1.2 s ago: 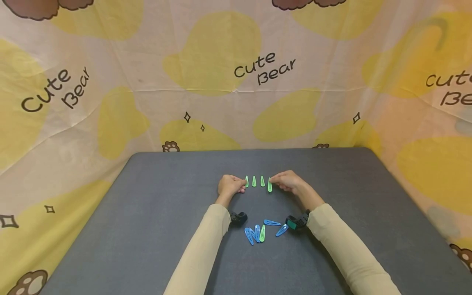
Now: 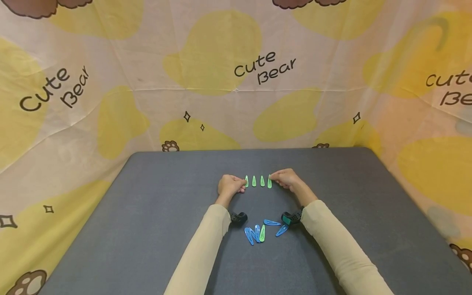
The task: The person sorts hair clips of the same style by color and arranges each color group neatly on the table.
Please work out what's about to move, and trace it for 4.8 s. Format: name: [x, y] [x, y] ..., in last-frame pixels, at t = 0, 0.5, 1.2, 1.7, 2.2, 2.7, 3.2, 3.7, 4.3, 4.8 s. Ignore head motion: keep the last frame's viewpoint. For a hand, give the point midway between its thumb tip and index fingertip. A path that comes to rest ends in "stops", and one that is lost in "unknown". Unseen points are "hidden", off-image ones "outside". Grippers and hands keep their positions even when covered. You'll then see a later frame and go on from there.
right hand: [268, 179] [268, 180] [270, 179] [270, 180] [270, 180] [270, 185] [270, 191] [269, 197] [265, 206] [264, 213]

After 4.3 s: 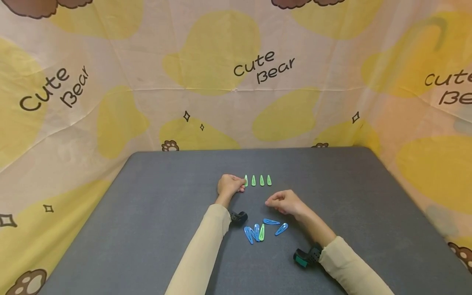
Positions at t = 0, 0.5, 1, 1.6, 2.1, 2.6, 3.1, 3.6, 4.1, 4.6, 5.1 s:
right hand: [264, 205] [263, 213] [262, 221] [261, 225] [261, 227] [260, 229] [259, 230] [259, 232] stops

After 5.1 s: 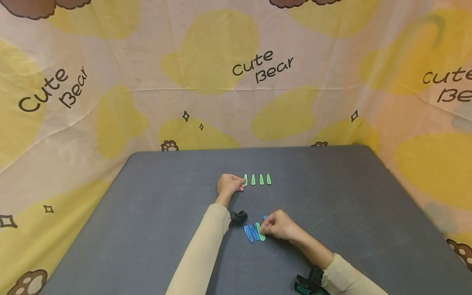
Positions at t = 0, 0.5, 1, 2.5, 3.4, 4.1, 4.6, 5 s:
green hair clip: [260, 232] [261, 229] [263, 226] [271, 195] [275, 183] [277, 179] stops
right hand: [258, 233] [259, 230] [261, 227] [269, 195] [273, 185] [276, 181] stops

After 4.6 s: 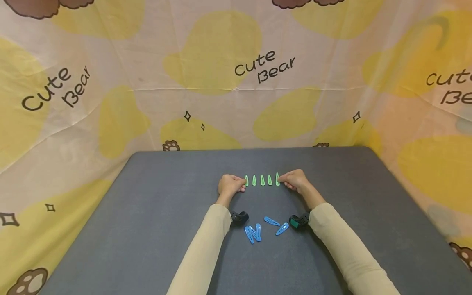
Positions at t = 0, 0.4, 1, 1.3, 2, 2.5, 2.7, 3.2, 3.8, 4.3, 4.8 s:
left hand: [241, 183] [241, 182] [241, 182] [242, 182] [242, 181] [241, 185] [241, 190] [242, 203] [248, 218] [248, 227] [249, 230]
right hand: [277, 181] [277, 181] [277, 181] [277, 181] [279, 182] [279, 189] [278, 193] [278, 206] [279, 218] [281, 226] [282, 230]

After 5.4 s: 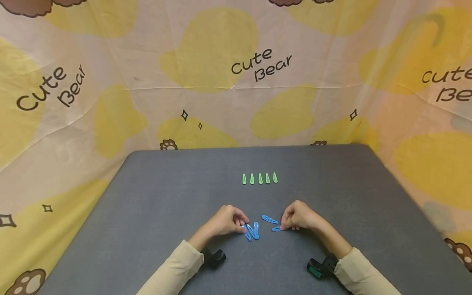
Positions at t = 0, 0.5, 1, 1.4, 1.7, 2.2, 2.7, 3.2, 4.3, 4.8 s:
blue hair clip: [246, 234] [245, 235] [242, 233] [244, 225] [245, 218] [245, 209] [244, 202] [244, 197] stops
left hand: [245, 229] [239, 231] [236, 233] [239, 226] [240, 220] [240, 211] [241, 205] [241, 200] stops

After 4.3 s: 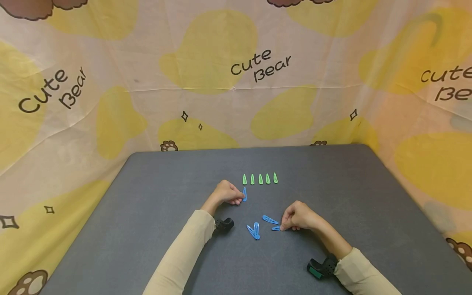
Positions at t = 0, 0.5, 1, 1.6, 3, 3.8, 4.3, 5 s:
blue hair clip: [278, 229] [278, 228] [278, 228] [279, 225] [261, 201] [252, 195] stops
right hand: [280, 229] [280, 229] [280, 229] [280, 225] [260, 205] [252, 198] stops

